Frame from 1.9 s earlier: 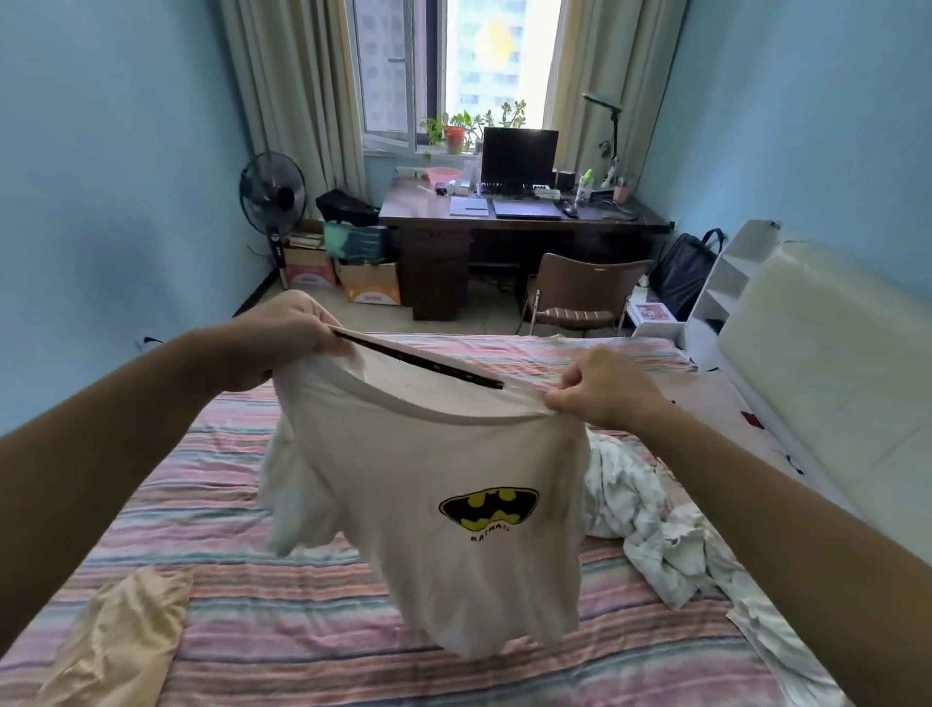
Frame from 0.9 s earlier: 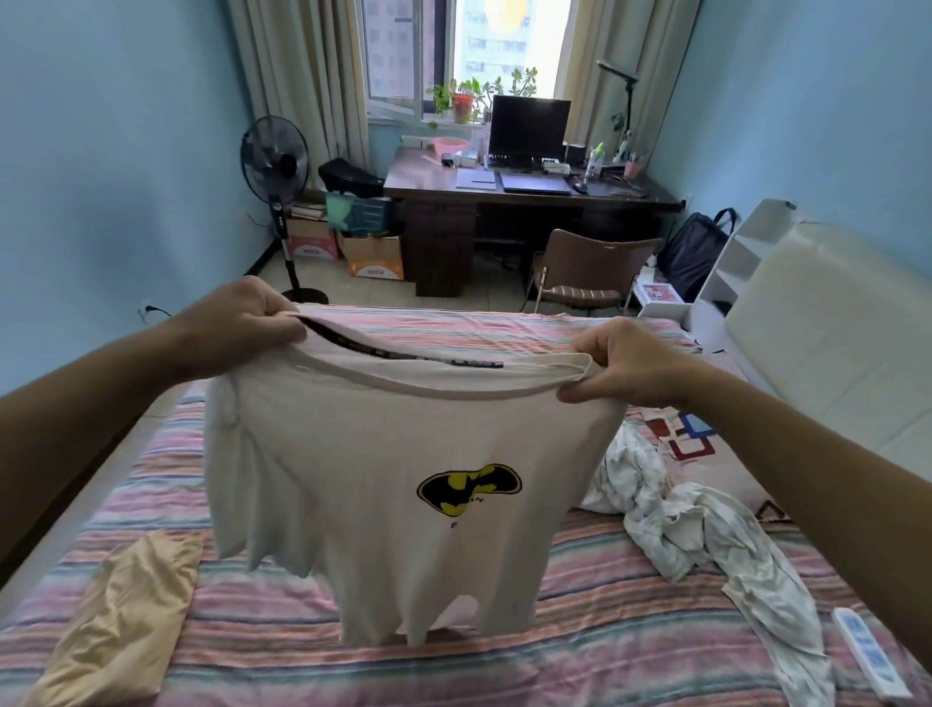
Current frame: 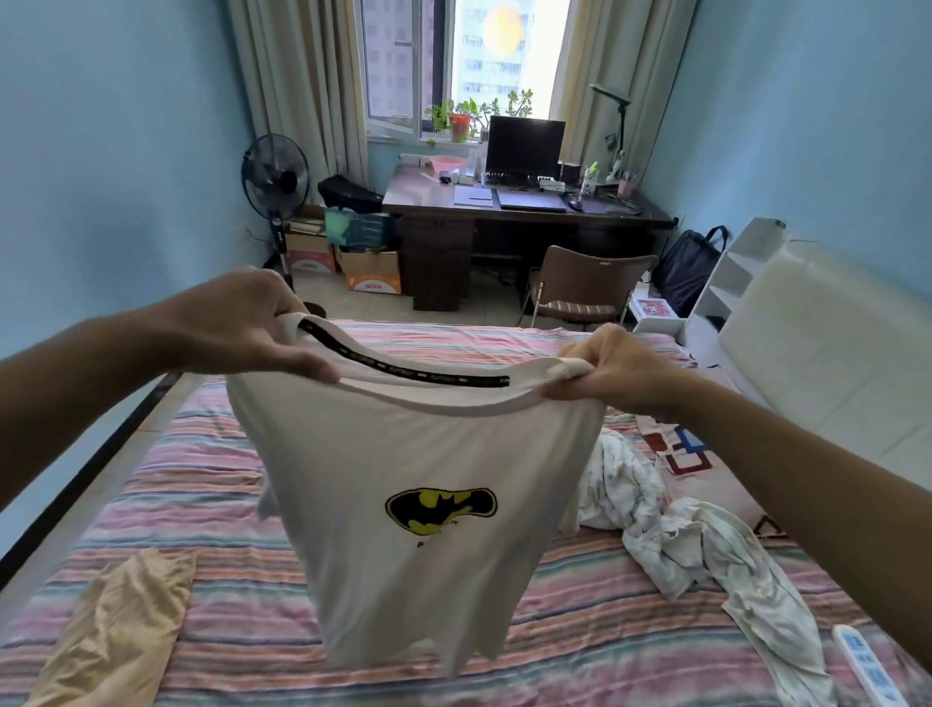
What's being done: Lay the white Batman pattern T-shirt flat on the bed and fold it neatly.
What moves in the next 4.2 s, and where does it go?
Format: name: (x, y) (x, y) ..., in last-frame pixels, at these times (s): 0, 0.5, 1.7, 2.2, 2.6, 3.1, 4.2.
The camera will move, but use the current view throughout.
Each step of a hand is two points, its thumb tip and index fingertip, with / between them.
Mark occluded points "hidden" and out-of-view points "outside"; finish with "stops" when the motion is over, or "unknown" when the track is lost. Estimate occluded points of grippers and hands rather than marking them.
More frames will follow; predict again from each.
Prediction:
white Batman T-shirt: (419, 503) (420, 493) (393, 486) (311, 513) (377, 552) (403, 567) (412, 614)
left hand: (337, 373)/(305, 364) (292, 368)/(292, 353) (224, 351)/(227, 361) (130, 383)/(111, 396) (255, 398)/(252, 415) (324, 453)/(316, 464) (328, 631)/(306, 629)
right hand: (539, 391)/(572, 403) (576, 410)/(569, 408) (626, 369)/(617, 380) (586, 390)/(588, 406) (539, 406)/(547, 421) (502, 450)/(509, 461) (488, 602)/(500, 601)

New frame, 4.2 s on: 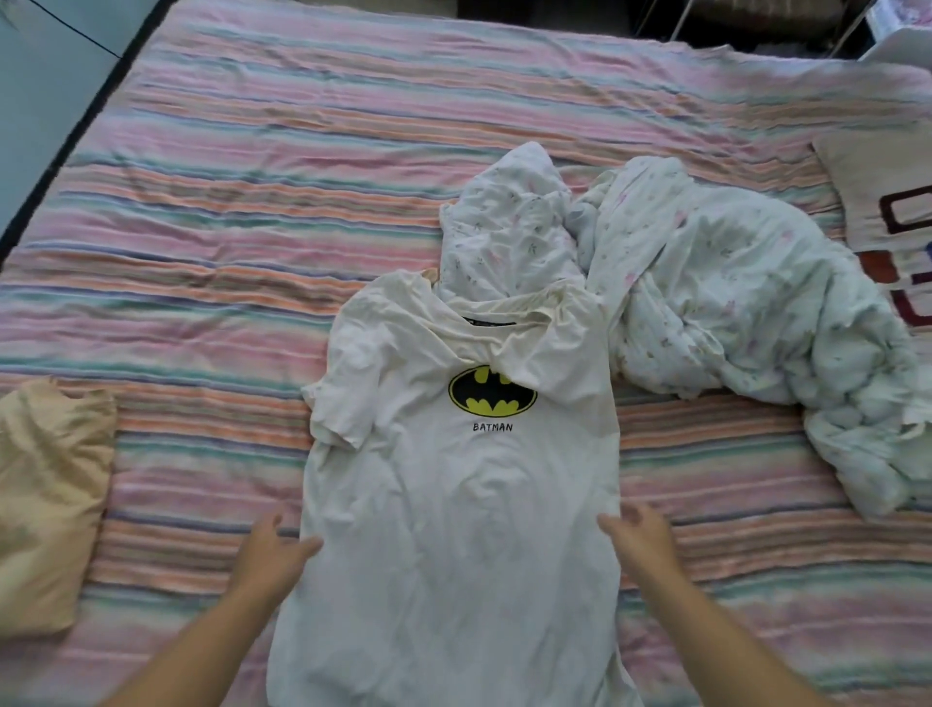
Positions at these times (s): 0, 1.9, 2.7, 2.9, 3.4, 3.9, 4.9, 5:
white Batman T-shirt: (463, 518) (465, 546) (469, 450) (469, 430) (465, 418) (469, 418) (443, 624) (443, 624)
left hand: (326, 545)/(294, 529) outside (309, 380)/(313, 379) (317, 323)/(320, 326) (317, 347)/(277, 355) (356, 470)/(337, 473) outside outside
right hand: (594, 524)/(609, 516) outside (642, 401)/(643, 401) (629, 337)/(632, 338) (605, 395)/(628, 405) (588, 503)/(599, 509) outside outside

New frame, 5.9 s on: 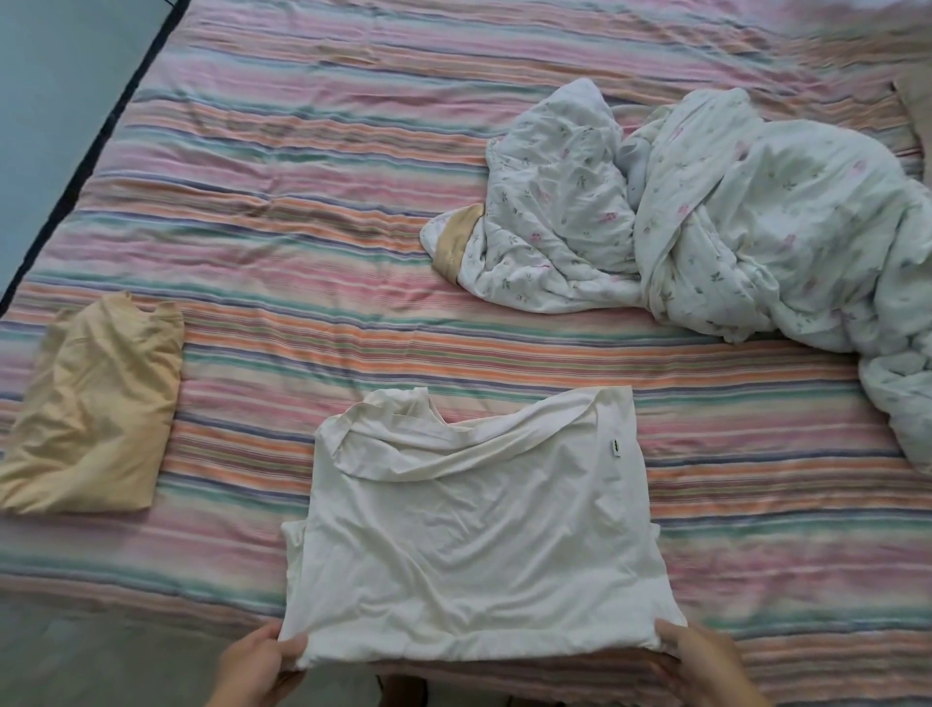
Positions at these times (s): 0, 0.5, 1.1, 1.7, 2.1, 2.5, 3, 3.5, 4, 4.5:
white Batman T-shirt: (478, 536) (478, 474) (478, 438) (482, 440) (490, 431) (567, 394) (594, 446) (584, 447) (473, 418) (70, 419)
left hand: (311, 645)/(310, 630) (284, 508)/(278, 490) (332, 408)/(311, 392) (364, 438)/(328, 453) (390, 435)/(375, 433) (563, 457)/(571, 420) (511, 447)/(485, 428) (532, 443)/(522, 437) (408, 443)/(408, 428) (78, 480)/(68, 465)
right hand: (646, 629)/(647, 619) (680, 507)/(691, 496) (652, 411)/(638, 408) (492, 503)/(502, 441) (459, 438)/(482, 425) (539, 406)/(545, 399) (635, 441)/(648, 442) (607, 445)/(615, 443) (526, 408)/(513, 394) (186, 359)/(181, 341)

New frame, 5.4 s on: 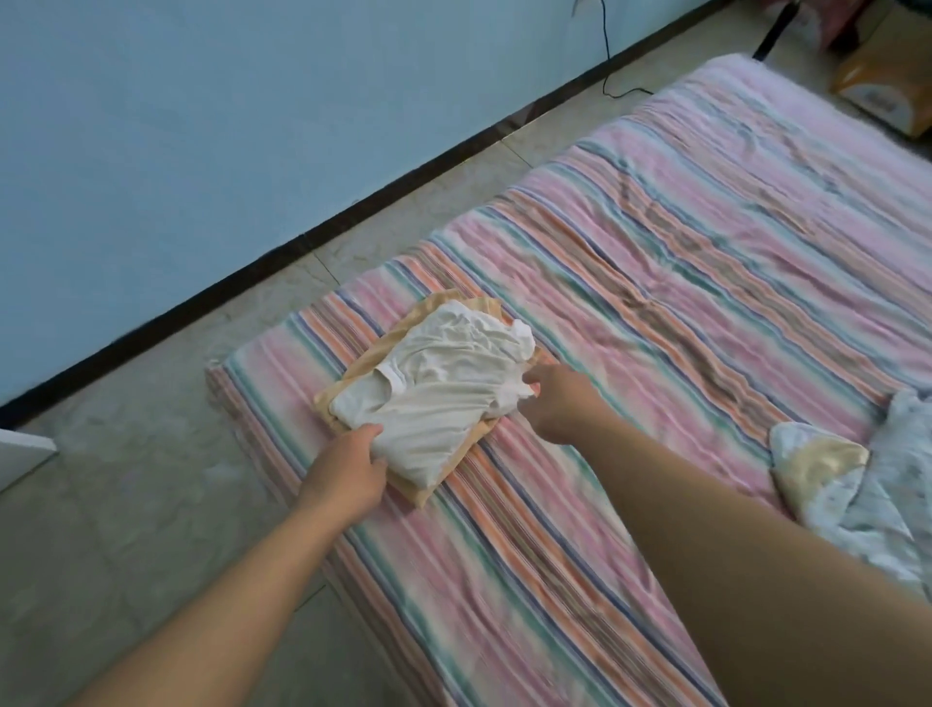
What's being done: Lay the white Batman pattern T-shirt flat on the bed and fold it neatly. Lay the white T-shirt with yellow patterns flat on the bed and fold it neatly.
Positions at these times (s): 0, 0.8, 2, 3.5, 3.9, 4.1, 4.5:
left hand: (380, 454)/(377, 421) outside/(857, 666) outside outside unknown
right hand: (524, 396)/(523, 369) outside outside unknown

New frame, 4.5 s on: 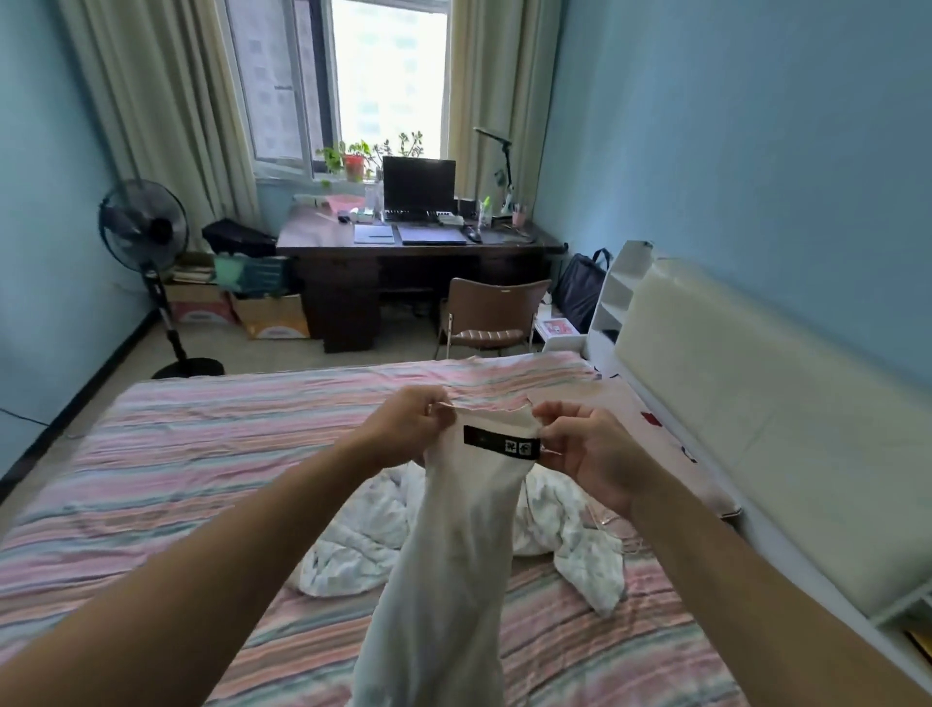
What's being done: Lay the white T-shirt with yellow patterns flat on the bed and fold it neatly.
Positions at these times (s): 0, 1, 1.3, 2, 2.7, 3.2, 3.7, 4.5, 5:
white T-shirt with yellow print: (451, 568) (381, 469) (413, 458) (376, 516) (340, 539) (357, 533) (324, 566) (321, 665) outside
left hand: (452, 405)/(452, 424) (377, 355)/(352, 363) (411, 517)/(379, 460) (366, 371)/(378, 398) (356, 392)/(364, 397) (226, 459)/(251, 470) (193, 433)/(191, 456) (135, 614)/(118, 624) outside
right hand: (539, 438)/(530, 416) (399, 284)/(402, 301) (418, 245)/(411, 248) (442, 359)/(457, 362) (372, 370)/(356, 387) (407, 372)/(454, 384) (477, 407)/(483, 419) (486, 530)/(480, 526) (510, 599)/(524, 606)

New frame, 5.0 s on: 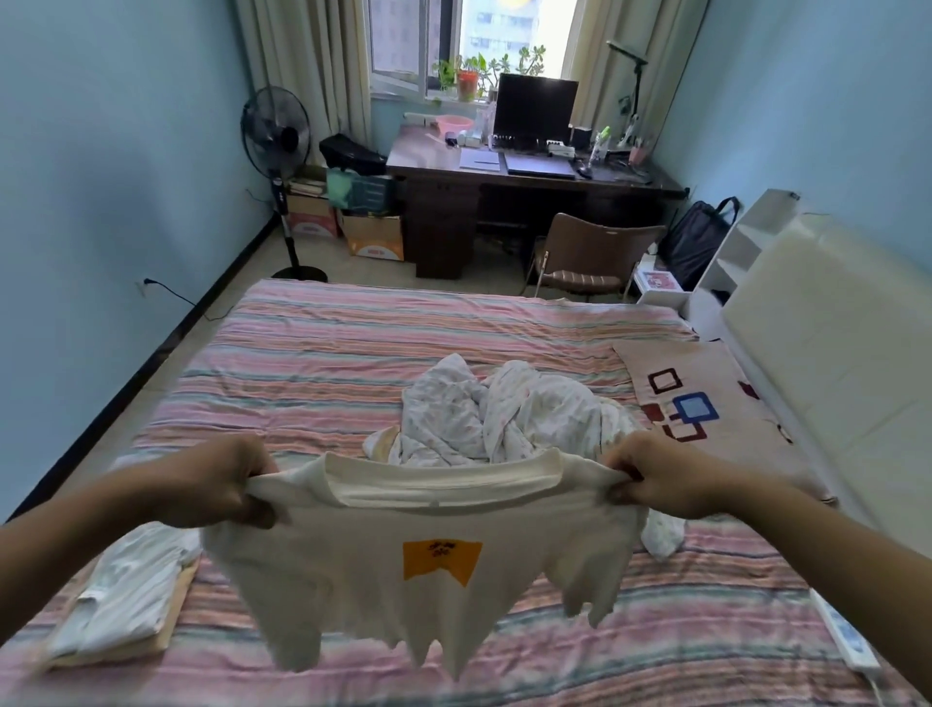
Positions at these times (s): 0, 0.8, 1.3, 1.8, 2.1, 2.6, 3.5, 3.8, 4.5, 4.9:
white T-shirt with yellow print: (430, 566) (429, 574) (439, 557) (436, 558) (434, 554) (434, 565) (432, 578) (432, 589) (431, 574) (433, 564)
left hand: (279, 519)/(258, 528) (321, 501)/(320, 504) (354, 469)/(359, 469) (371, 450)/(375, 449) (368, 456)/(359, 449) (363, 648)/(341, 645) outside outside (365, 526)/(354, 531) (334, 519)/(323, 523)
right hand: (604, 497)/(617, 505) (567, 484)/(564, 487) (533, 464)/(538, 472) (516, 455)/(513, 464) (510, 458)/(513, 458) (507, 649)/(526, 659) outside outside (513, 518)/(513, 526) (519, 519)/(520, 519)

